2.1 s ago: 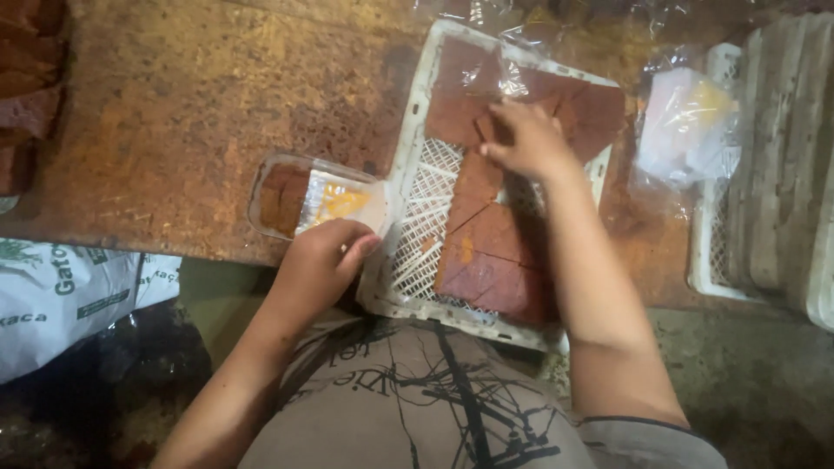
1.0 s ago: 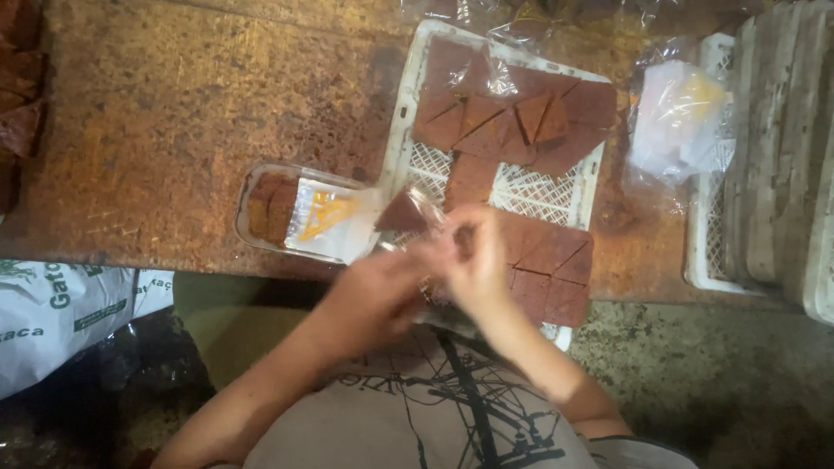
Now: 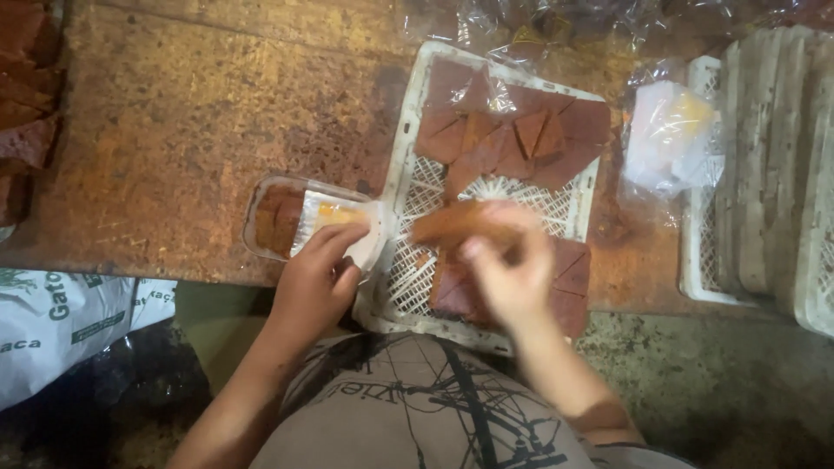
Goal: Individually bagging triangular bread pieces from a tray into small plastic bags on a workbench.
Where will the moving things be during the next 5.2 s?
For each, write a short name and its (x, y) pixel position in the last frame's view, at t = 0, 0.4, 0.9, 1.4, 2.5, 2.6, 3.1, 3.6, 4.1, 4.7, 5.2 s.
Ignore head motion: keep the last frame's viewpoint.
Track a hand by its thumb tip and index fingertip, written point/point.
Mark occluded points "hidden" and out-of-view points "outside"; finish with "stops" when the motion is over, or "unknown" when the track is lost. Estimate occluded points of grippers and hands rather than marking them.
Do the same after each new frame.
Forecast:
triangular brown bread piece: (453, 224) (432, 224) hidden hidden hidden hidden hidden hidden hidden hidden hidden
clear plastic bag with yellow label: (339, 227) (435, 232) hidden hidden hidden hidden hidden hidden hidden hidden hidden
triangular brown bread piece: (463, 176) (463, 176) (435, 198) (422, 230) hidden hidden hidden hidden hidden hidden hidden
clear plastic bag with yellow label: hidden (337, 228) (334, 227) (424, 232) hidden hidden hidden hidden hidden hidden hidden
triangular brown bread piece: hidden hidden hidden hidden hidden (464, 248) (428, 248) hidden hidden hidden hidden
triangular brown bread piece: hidden hidden hidden hidden hidden hidden (489, 224) (489, 224) (489, 224) (489, 224) (409, 241)
left hand: (350, 262)/(368, 231) (405, 281)/(421, 267) (358, 271)/(365, 258) (414, 277)/(429, 265) (405, 277)/(436, 244) (379, 274)/(399, 229) (386, 280)/(411, 225) (370, 260)/(378, 240) (355, 251)/(377, 228) (353, 276)/(372, 254) (362, 258)/(382, 217)
right hand: (459, 236)/(483, 220) (473, 218)/(466, 172) (430, 221)/(443, 203) (461, 259)/(448, 256) (451, 242)/(440, 223) (470, 266)/(442, 237) (455, 274)/(445, 244) (518, 200)/(537, 154) (431, 252)/(430, 231) (578, 187)/(604, 165) (439, 265)/(417, 239)

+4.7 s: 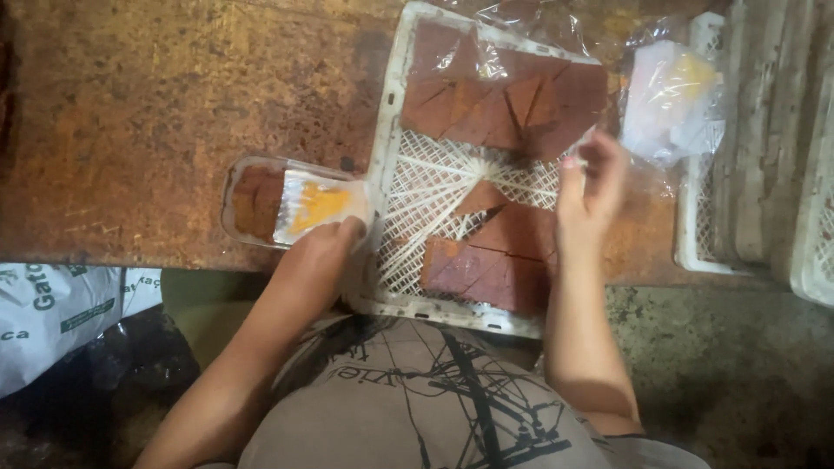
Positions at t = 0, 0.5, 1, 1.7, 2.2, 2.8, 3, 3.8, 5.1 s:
triangular brown bread piece: (480, 199) (395, 218) (568, 127) hidden hidden hidden hidden hidden hidden
clear plastic bag with yellow label: (323, 208) (319, 203) (568, 127) hidden hidden hidden hidden hidden hidden
triangular brown bread piece: (502, 232) (502, 232) (502, 232) (460, 210) (545, 131) hidden hidden hidden hidden
clear plastic bag with yellow label: hidden hidden (319, 209) (323, 206) (546, 131) hidden hidden hidden hidden
triangular brown bread piece: hidden hidden hidden hidden (516, 224) (430, 222) (385, 211) hidden hidden
clear plastic bag with yellow label: hidden hidden hidden hidden (316, 208) (321, 205) (384, 206) hidden hidden
triangular brown bread piece: hidden hidden hidden hidden hidden (570, 252) (570, 252) (527, 235) hidden
left hand: (340, 257)/(358, 234) (347, 238)/(366, 194) (348, 251)/(362, 230) (366, 246)/(386, 207) (365, 229)/(373, 218) (351, 246)/(370, 210) (399, 257)/(430, 223) (346, 253)/(350, 242) (330, 240)/(344, 230)
right hand: (572, 157)/(600, 132) (427, 243)/(403, 216) (574, 149)/(604, 103) (476, 224)/(485, 190) (560, 198)/(558, 153) (449, 239)/(442, 222) (418, 248)/(411, 219) (520, 256)/(529, 232) (502, 239)/(523, 210)

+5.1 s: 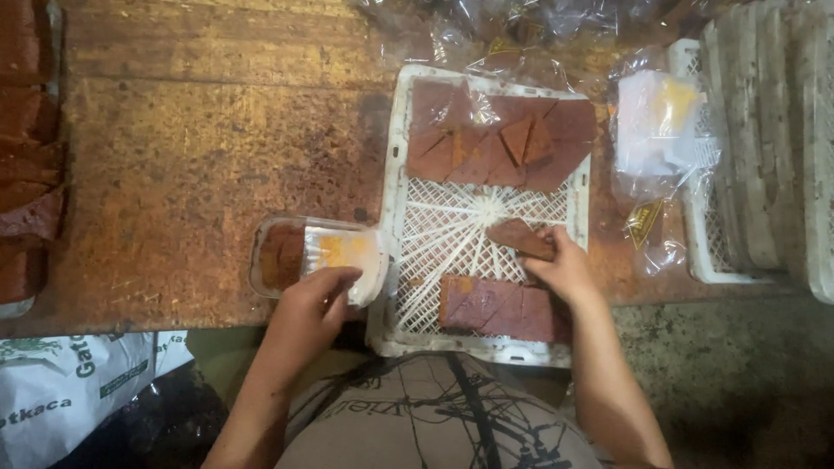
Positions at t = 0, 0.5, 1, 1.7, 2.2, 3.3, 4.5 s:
triangular brown bread piece: (519, 237) (468, 268) (469, 139) hidden hidden hidden hidden
clear plastic bag with yellow label: (344, 258) (341, 259) (468, 133) hidden hidden hidden hidden
triangular brown bread piece: hidden (522, 246) (522, 246) (403, 274) hidden hidden hidden
triangular brown bread piece: (456, 297) (456, 297) (456, 297) (456, 297) (456, 297) (415, 283) hidden
triangular brown bread piece: hidden hidden hidden hidden (479, 311) hidden (456, 267)
left hand: (350, 291)/(362, 280) (374, 303)/(388, 257) (387, 313)/(409, 297) (396, 287)/(404, 244) (372, 306)/(372, 282) (398, 295)/(420, 252) (376, 287)/(395, 263)
right hand: (514, 272)/(531, 242) (482, 291)/(483, 275) (543, 238)/(555, 195) (425, 299)/(404, 283) (506, 242)/(510, 215) (427, 303)/(419, 290) (466, 274)/(479, 250)

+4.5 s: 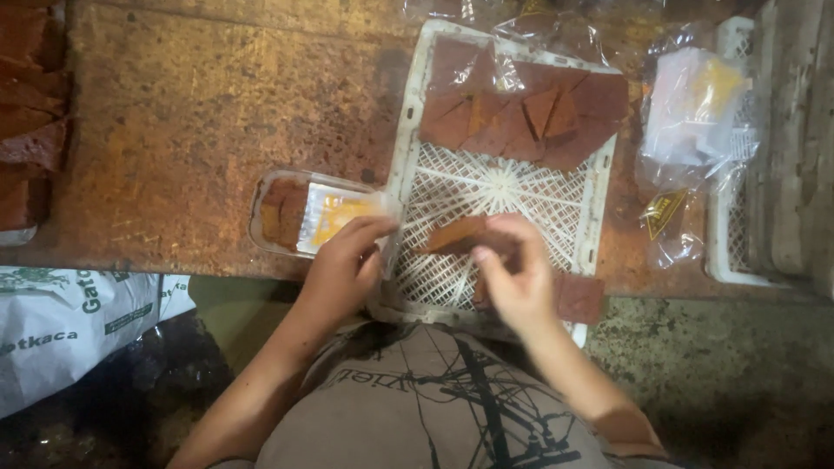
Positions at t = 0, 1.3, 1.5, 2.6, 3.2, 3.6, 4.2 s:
triangular brown bread piece: hidden (401, 241) (415, 278) hidden hidden hidden hidden
clear plastic bag with yellow label: hidden (395, 239) (395, 280) hidden hidden hidden hidden
clear plastic bag with yellow label: hidden (341, 223) (341, 223) (411, 228) hidden hidden hidden
triangular brown bread piece: hidden hidden hidden hidden (497, 296) (420, 240) hidden
left hand: (378, 250)/(400, 227) (449, 277)/(473, 276) (469, 320)/(498, 327) (432, 279)/(458, 252) (364, 240)/(369, 237) (392, 262)/(410, 210) (376, 257)/(364, 255)
right hand: (473, 245)/(489, 221) (433, 264)/(430, 263) (435, 258)/(438, 223) (448, 266)/(445, 242) (513, 329)/(482, 289) (445, 268)/(431, 235) (628, 276)/(631, 275)

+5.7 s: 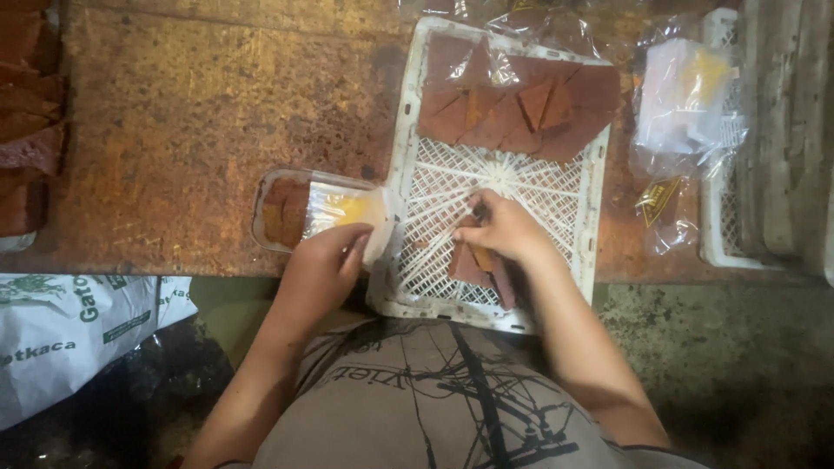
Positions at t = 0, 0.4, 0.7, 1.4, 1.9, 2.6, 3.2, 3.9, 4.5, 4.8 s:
triangular brown bread piece: (480, 241) (418, 221) (472, 264) hidden hidden hidden hidden hidden hidden hidden
clear plastic bag with yellow label: (347, 215) (346, 220) (472, 261) hidden hidden hidden hidden hidden hidden hidden
triangular brown bread piece: (503, 280) (503, 274) (504, 269) (504, 256) (415, 241) hidden hidden hidden hidden hidden
triangular brown bread piece: (467, 266) (467, 266) (467, 266) (467, 266) (458, 273) (450, 279) (454, 187) hidden hidden hidden
clear plastic bag with yellow label: hidden hidden hidden hidden hidden (349, 212) (454, 205) hidden hidden hidden
triangular brown bread piece: hidden hidden hidden hidden hidden hidden hidden hidden (530, 183) (491, 201)
left hand: (367, 242)/(374, 234) (392, 243)/(408, 203) (422, 281)/(450, 251) (368, 249)/(387, 226) (411, 253)/(423, 206) (367, 240)/(372, 233) (415, 266)/(431, 247) (368, 231)/(369, 220) (366, 218)/(367, 214) (375, 247)/(373, 244)
right hand: (453, 241)/(468, 211) (446, 244)/(424, 221) (488, 250)/(457, 241) (513, 263)/(540, 250) (431, 268)/(417, 234) (458, 293)/(450, 291) (466, 190)/(437, 179) outside (511, 189)/(535, 174) (502, 184)/(513, 166)

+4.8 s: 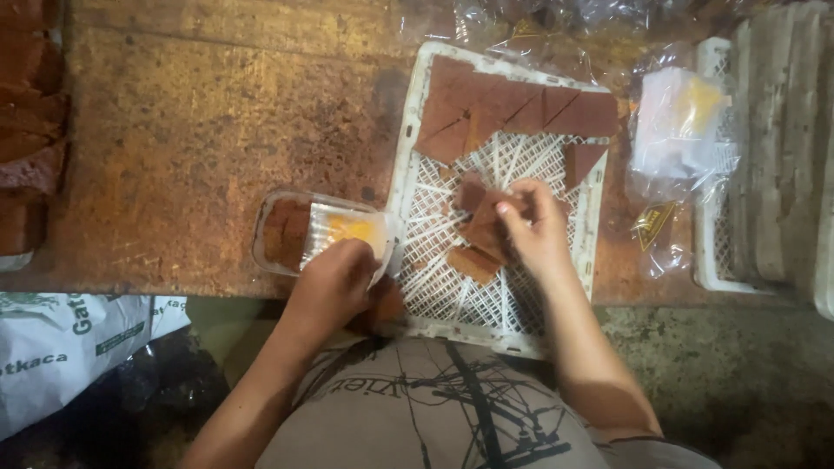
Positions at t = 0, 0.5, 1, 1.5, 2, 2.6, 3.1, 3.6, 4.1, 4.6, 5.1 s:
triangular brown bread piece: (490, 221) (403, 256) hidden hidden hidden hidden hidden hidden hidden hidden hidden
triangular brown bread piece: hidden (431, 232) (426, 234) (429, 228) (476, 104) hidden hidden hidden hidden hidden hidden
clear plastic bag with yellow label: hidden hidden (343, 236) (340, 232) (476, 92) hidden hidden hidden hidden hidden hidden
triangular brown bread piece: (469, 195) (469, 195) (469, 195) (469, 195) (469, 195) (509, 197) (436, 238) hidden hidden hidden hidden
clear plastic bag with yellow label: hidden hidden hidden hidden (344, 238) (347, 236) (438, 239) hidden hidden hidden hidden
triangular brown bread piece: hidden hidden hidden hidden (480, 242) (480, 242) (480, 242) (477, 241) (464, 245) (440, 252) (507, 101)
clear plastic bag with yellow label: hidden hidden hidden hidden hidden hidden (367, 241) (340, 238) (345, 235) (362, 229) (534, 95)
left hand: (374, 268)/(372, 265) (387, 272)/(399, 226) (371, 269)/(370, 266) (365, 259)/(387, 226) (369, 283)/(383, 257) (346, 262)/(365, 242) (415, 313)/(473, 287) (339, 256)/(321, 232) (351, 272)/(344, 271) (359, 265)/(382, 231) (370, 276)/(363, 249)
right hand: (500, 205)/(512, 187) (403, 275)/(398, 257) (447, 230)/(438, 209) (422, 240)/(430, 229) (537, 178)/(566, 130) (504, 203)/(508, 180) (455, 260)/(463, 252) (493, 239)/(491, 250) (471, 252)/(483, 251) (467, 266)/(456, 250) (526, 235)/(513, 208)

